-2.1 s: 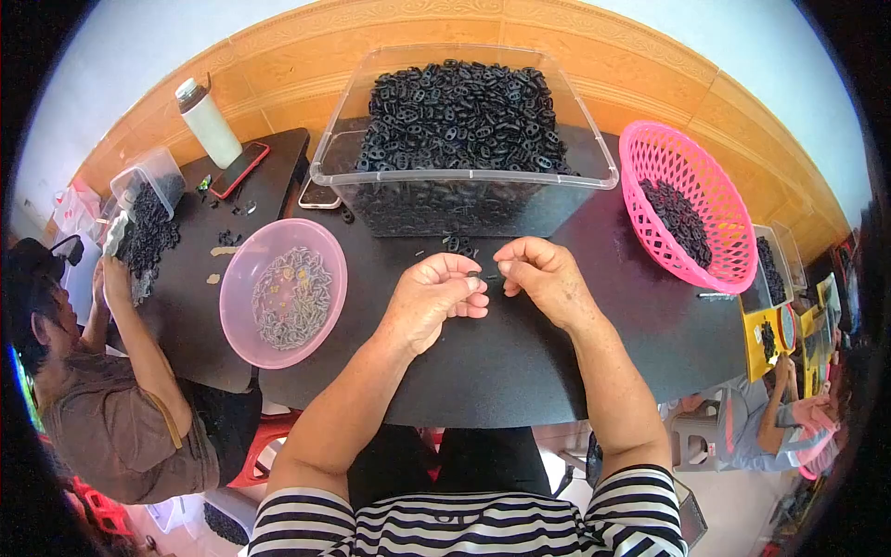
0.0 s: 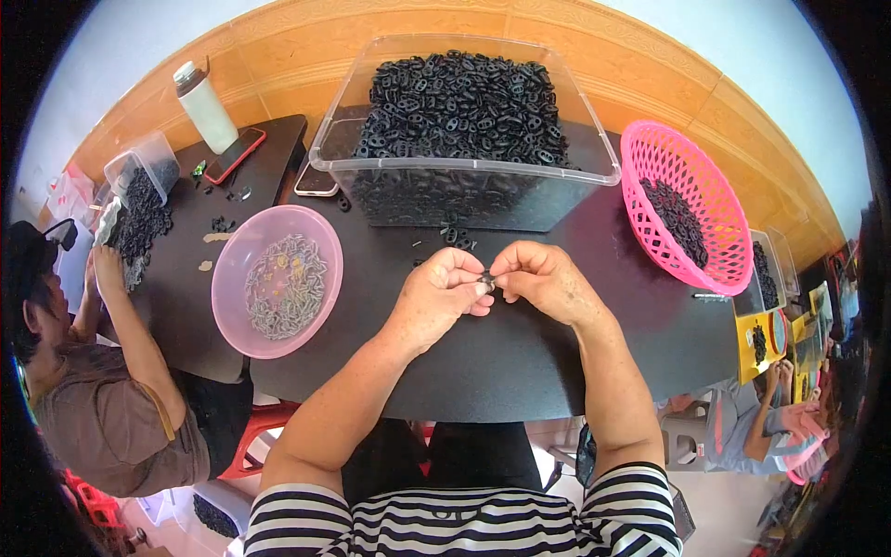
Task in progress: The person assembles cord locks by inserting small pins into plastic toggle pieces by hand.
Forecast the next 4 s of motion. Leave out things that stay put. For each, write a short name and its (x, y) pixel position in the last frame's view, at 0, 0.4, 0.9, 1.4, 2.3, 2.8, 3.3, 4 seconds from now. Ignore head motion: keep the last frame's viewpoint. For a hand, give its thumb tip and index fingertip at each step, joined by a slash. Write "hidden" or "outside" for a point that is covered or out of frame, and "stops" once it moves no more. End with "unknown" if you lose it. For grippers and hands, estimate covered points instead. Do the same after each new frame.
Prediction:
small black plastic toggle insert: (486, 280) (486, 284) (485, 278) (400, 213) (438, 231) (471, 251) (458, 244) (476, 257)
black oval plastic toggle shell: hidden hidden hidden (468, 269) (482, 251) (486, 255) (480, 254) (492, 257)
small silver spring pin: (491, 280) (491, 284) (487, 273) (402, 205) (440, 223) (474, 245) (460, 237) (480, 251)
left hand: (482, 282)/(480, 271) (483, 286)/(480, 275) (481, 281)/(477, 268) (394, 217)/(395, 204) (430, 231)/(432, 219) (463, 252)/(466, 241) (450, 245)/(453, 235) (470, 258)/(473, 246)
right hand: (503, 281)/(496, 275) (504, 286)/(493, 280) (511, 268)/(499, 252) (484, 276)/(480, 265) (491, 251)/(483, 239) (496, 251)/(488, 243) (494, 257)/(486, 249) (498, 257)/(493, 243)

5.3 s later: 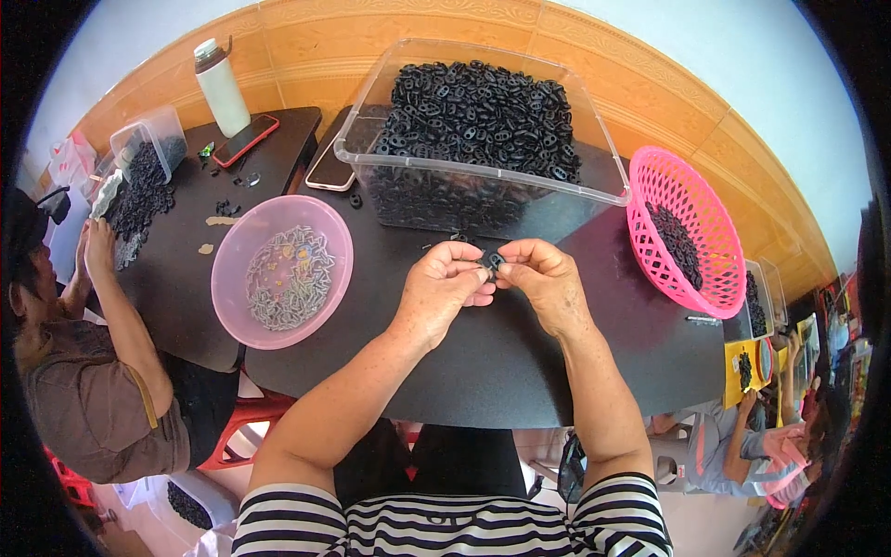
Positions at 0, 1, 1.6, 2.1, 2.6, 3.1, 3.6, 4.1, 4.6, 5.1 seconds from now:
left hand: (482, 270)/(479, 255) (482, 267)/(476, 254) (480, 271)/(478, 257) (482, 274)/(480, 257) (475, 264)/(476, 259) (476, 268)/(478, 271) (477, 271)/(480, 271) (428, 240)/(428, 235) (431, 252)/(433, 240) (458, 261)/(465, 239)
right hand: (505, 266)/(502, 254) (500, 270)/(493, 257) (498, 272)/(490, 257) (498, 276)/(491, 260) (485, 286)/(487, 253) (486, 290)/(487, 261) (486, 290)/(488, 270) (698, 242)/(706, 223) (509, 276)/(508, 263) (515, 264)/(514, 259)

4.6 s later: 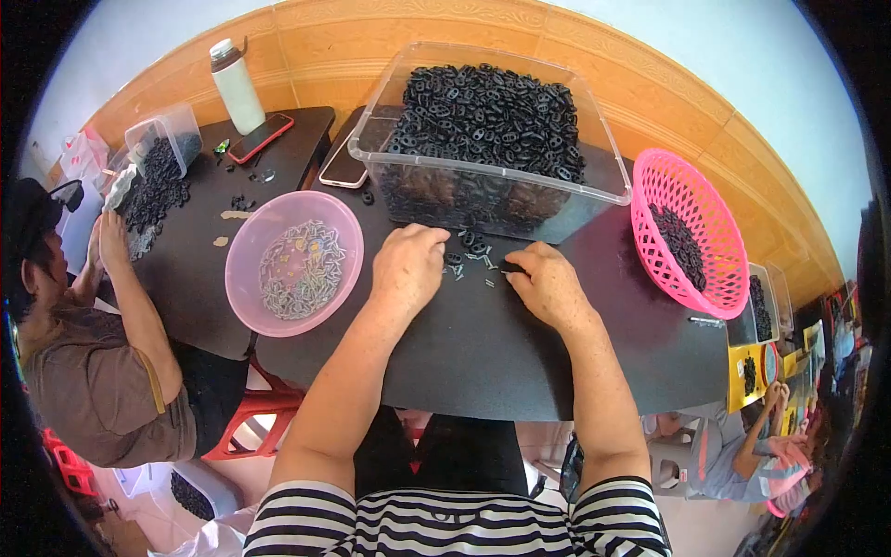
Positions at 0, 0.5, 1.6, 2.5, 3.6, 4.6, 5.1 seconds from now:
left hand: (440, 248)/(442, 235) (465, 256)/(473, 235) (478, 253)/(478, 246) (491, 266)/(493, 272) (489, 270)/(491, 273) (491, 265)/(495, 267) (491, 274)/(491, 272)
right hand: (515, 272)/(514, 260) (520, 261)/(520, 256) (527, 253)/(519, 249) (505, 263)/(498, 269) (505, 272)/(501, 275) (500, 274)/(497, 278) (506, 275)/(502, 283)

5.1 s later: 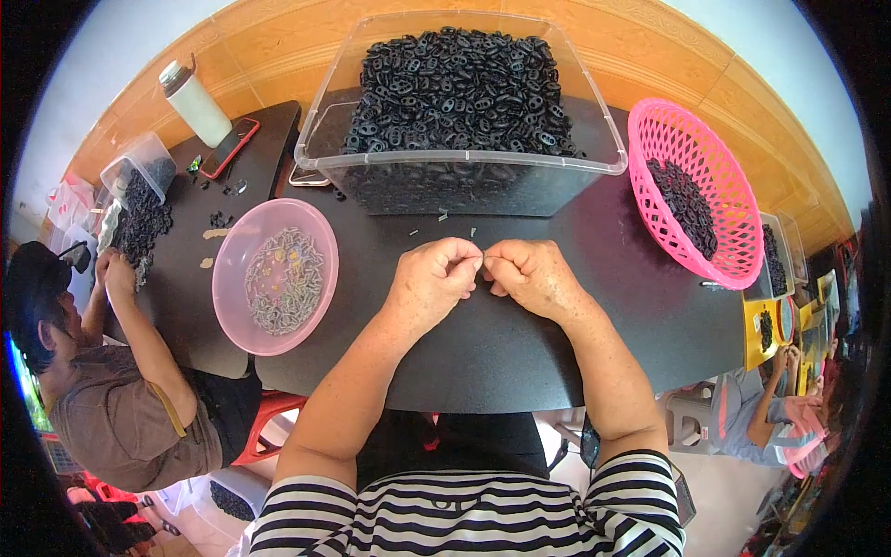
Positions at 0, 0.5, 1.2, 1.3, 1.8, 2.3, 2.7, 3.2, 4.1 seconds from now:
small silver spring pin: (483, 256) (472, 251) (457, 243) (462, 249) (484, 256) (483, 256) (485, 256) (485, 256) (478, 250)
left hand: (477, 261)/(477, 258) (478, 262)/(476, 256) (451, 243)/(458, 237) (454, 247)/(460, 239) (483, 260)/(482, 261) (478, 251)/(478, 258) (478, 251)/(479, 259) (478, 252)/(479, 256) (472, 245)/(474, 256)
right hand: (493, 261)/(490, 268) (499, 260)/(497, 259) (493, 268)/(491, 260) (495, 262)/(496, 257) (493, 254)/(496, 257) (491, 262)/(489, 244) (492, 259)/(490, 239) (494, 250)/(488, 236) (492, 252)/(495, 233)

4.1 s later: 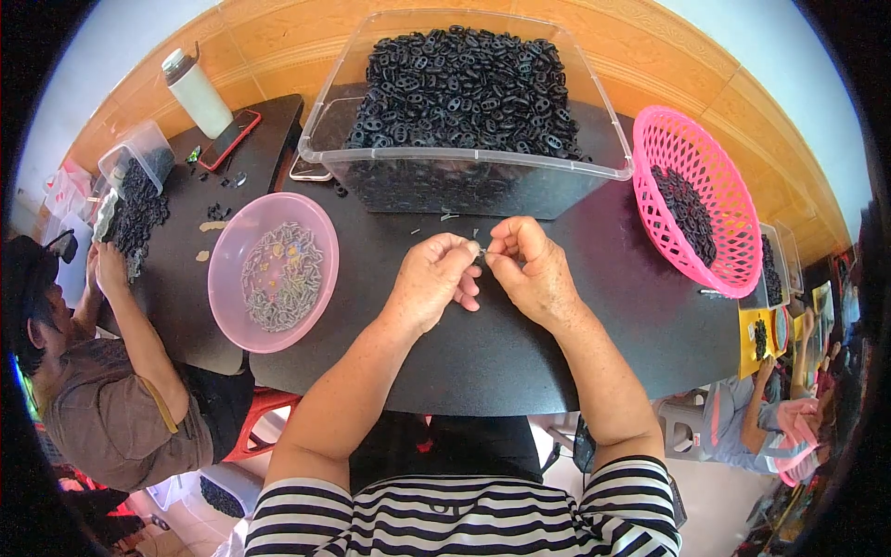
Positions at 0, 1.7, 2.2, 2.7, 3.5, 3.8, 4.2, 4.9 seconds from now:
left hand: (476, 246)/(477, 257) (477, 246)/(480, 258) (478, 248)/(478, 251) (456, 244)/(458, 249) (480, 248)/(474, 246) (472, 245)/(475, 252) (468, 250)/(476, 239) (468, 250)/(472, 239)
right hand: (496, 253)/(499, 234) (494, 250)/(492, 257) (497, 245)/(494, 256) (503, 249)/(501, 239) (497, 251)/(499, 246) (499, 247)/(501, 245) (508, 246)/(509, 244) (503, 253)/(503, 251)

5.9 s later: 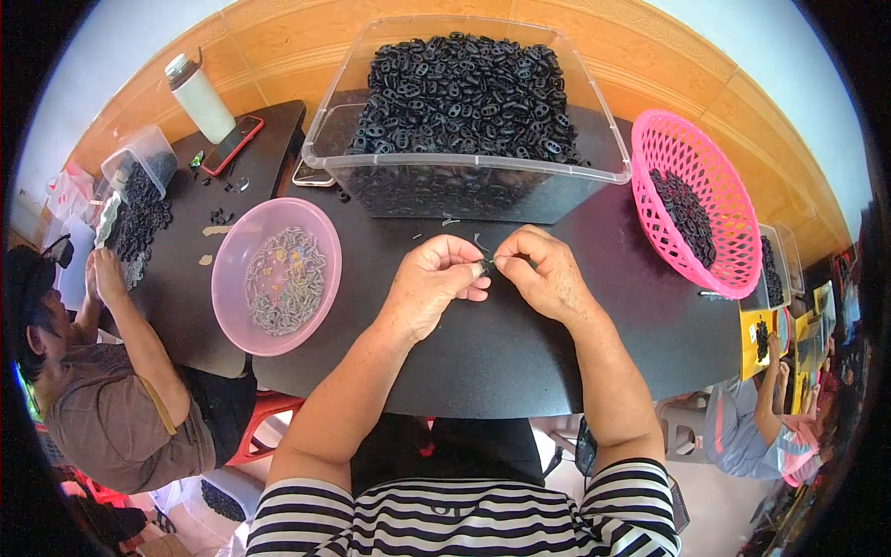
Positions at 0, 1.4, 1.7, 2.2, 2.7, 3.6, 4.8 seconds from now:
small black plastic toggle insert: (484, 266) (407, 211) (413, 214) (441, 230) (477, 255) stops
black oval plastic toggle shell: (471, 279) (471, 279) (473, 280) (491, 260) (489, 253) stops
small silver spring pin: (489, 260) (411, 204) (415, 206) (446, 223) hidden hidden hidden
left hand: (477, 264)/(476, 257) (395, 213)/(395, 201) (402, 214)/(400, 202) (431, 229)/(433, 216) (467, 253)/(472, 243) (476, 257)/(472, 242) (476, 260)/(472, 239)
right hand: (505, 261)/(507, 258) (530, 236)/(522, 232) (481, 289)/(475, 268) (495, 260)/(489, 249) (498, 247)/(493, 241) stops

